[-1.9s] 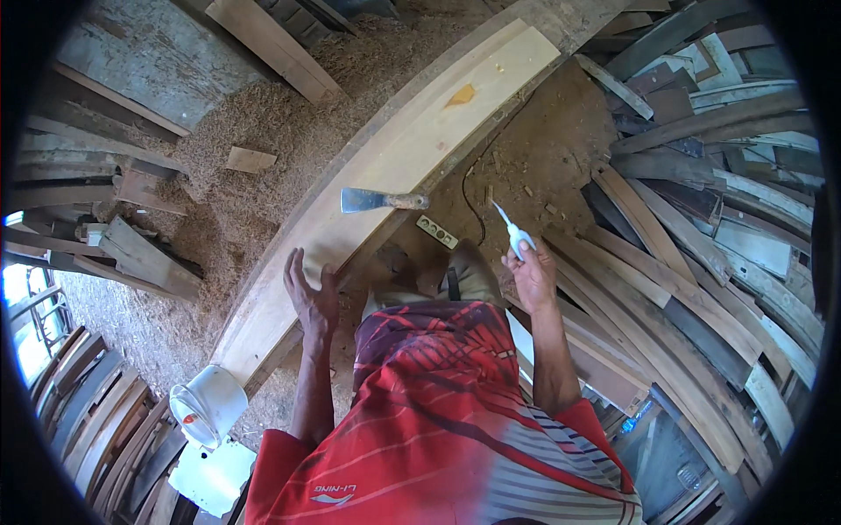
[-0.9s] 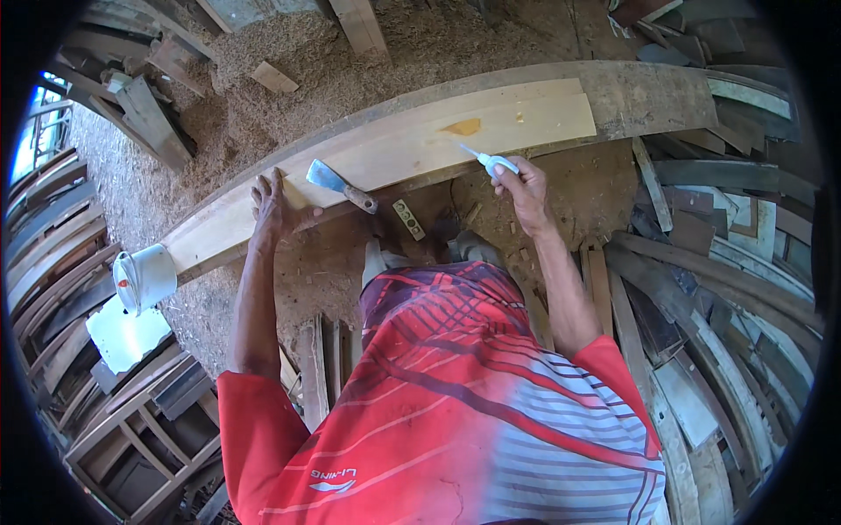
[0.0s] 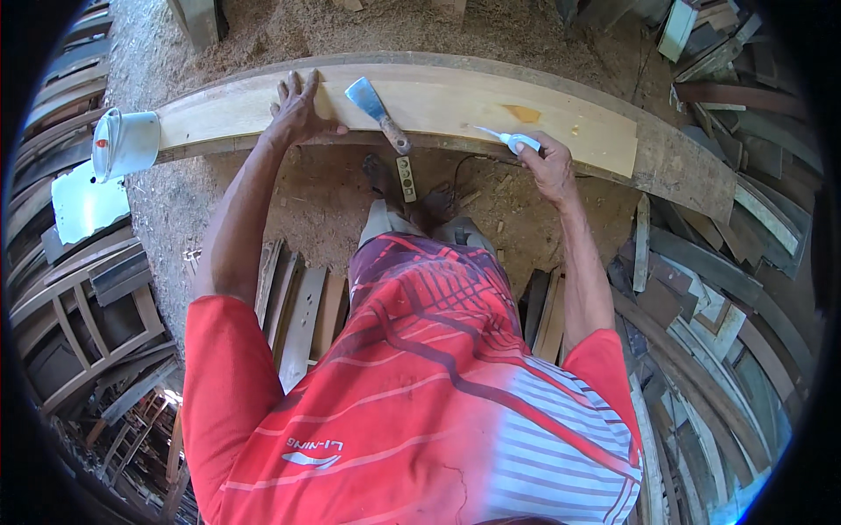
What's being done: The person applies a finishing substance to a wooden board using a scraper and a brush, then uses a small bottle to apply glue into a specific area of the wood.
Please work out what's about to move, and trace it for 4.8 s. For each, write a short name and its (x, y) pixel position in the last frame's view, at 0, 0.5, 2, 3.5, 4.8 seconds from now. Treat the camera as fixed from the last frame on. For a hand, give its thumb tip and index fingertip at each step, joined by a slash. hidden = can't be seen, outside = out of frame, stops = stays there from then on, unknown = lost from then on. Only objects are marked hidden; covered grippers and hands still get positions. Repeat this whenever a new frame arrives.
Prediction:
small white glue bottle with nozzle: (519, 142) (519, 142) (517, 142) (407, 129) (132, 110)
right hand: (517, 146)/(514, 137) (516, 147)/(513, 140) (515, 146)/(512, 141) (411, 135)/(406, 122) (135, 119)/(134, 111)

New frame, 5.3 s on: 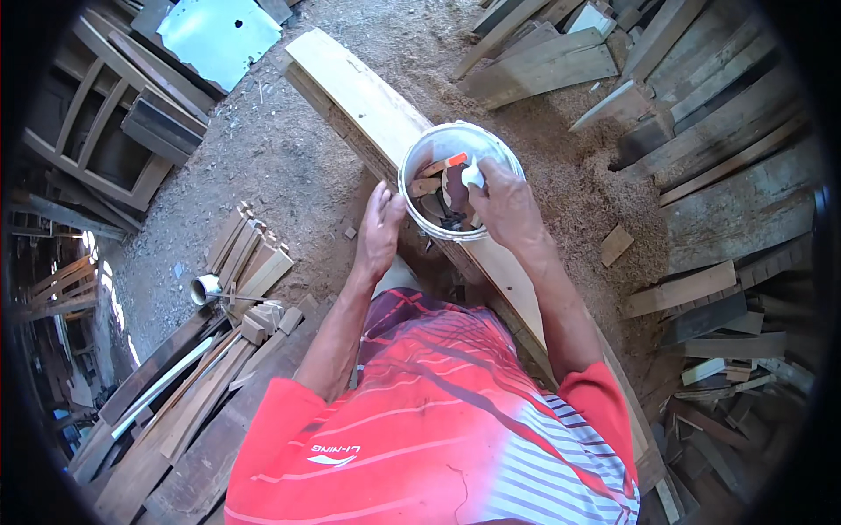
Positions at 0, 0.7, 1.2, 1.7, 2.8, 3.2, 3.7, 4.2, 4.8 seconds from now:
metal scraper with wooden handle: (598, 411) (598, 411) (598, 411) (598, 411) (605, 406) (585, 415) (578, 485) (567, 491) (600, 484)
white plastic bucket holding tools: (459, 181) (470, 195) (470, 197) (447, 180) (479, 401) (583, 458) (654, 486) (641, 480) (640, 493)
left hand: (397, 199)/(387, 186) (443, 213)/(432, 160) (436, 207)/(434, 176) (407, 180)/(409, 184) (438, 423)/(440, 397) (544, 491)/(544, 466) (643, 481)/(642, 474) (637, 485)/(647, 459) (582, 437)/(577, 428)
right hand: (480, 187)/(483, 173) (485, 181)/(492, 184) (533, 218)/(543, 210) (582, 327)/(586, 326) (598, 389)/(606, 391) (574, 407)/(576, 404) (568, 485)/(567, 482) (559, 491)/(559, 485) (591, 481)/(599, 472)

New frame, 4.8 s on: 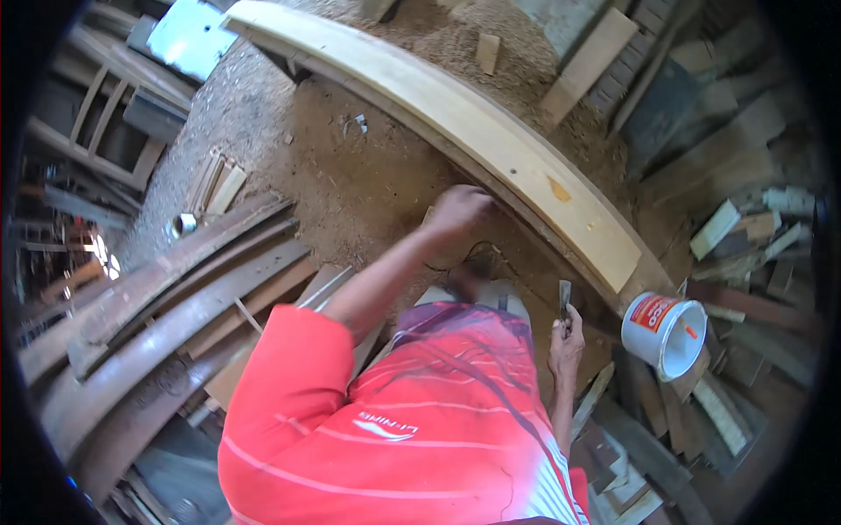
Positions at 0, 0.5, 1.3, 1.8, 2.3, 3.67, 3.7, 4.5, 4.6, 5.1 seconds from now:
metal scraper with wooden handle: (565, 304) (489, 202) (438, 113) (347, 59) (327, 48) (328, 44) (327, 44) (326, 42) (320, 40) (328, 43)
left hand: (481, 202)/(478, 203) (382, 360)/(387, 371) (376, 309)/(378, 310) (362, 294)/(366, 300) (268, 216)/(274, 221) (295, 208)/(301, 213) stops
right hand: (559, 321)/(569, 305) (508, 216)/(509, 196) (454, 132)/(451, 123) (371, 74)/(368, 70) (357, 64)/(355, 60) stops

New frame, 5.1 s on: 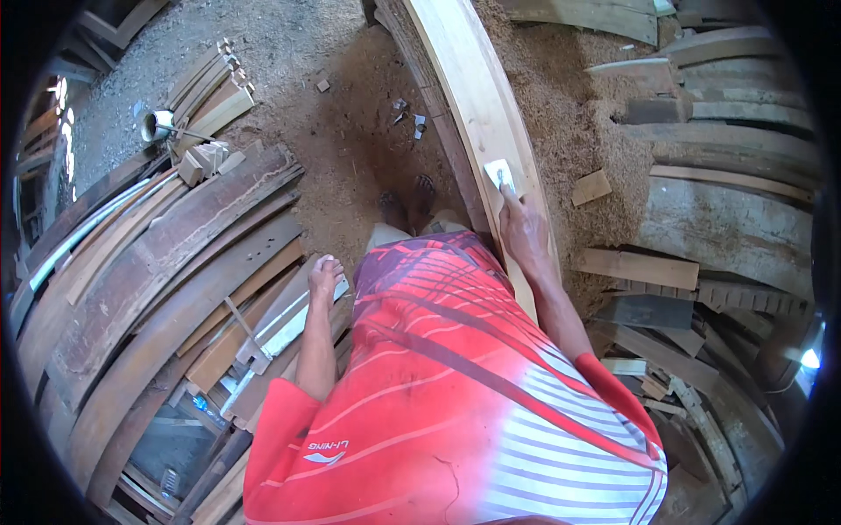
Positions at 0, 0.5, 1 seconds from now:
metal scraper with wooden handle: (503, 181) (492, 141) (492, 145)
left hand: (330, 256)/(331, 254) (337, 263)/(339, 263) (314, 250)/(315, 249)
right hand: (504, 198)/(502, 175) (501, 179)/(498, 156) (496, 166)/(493, 147)

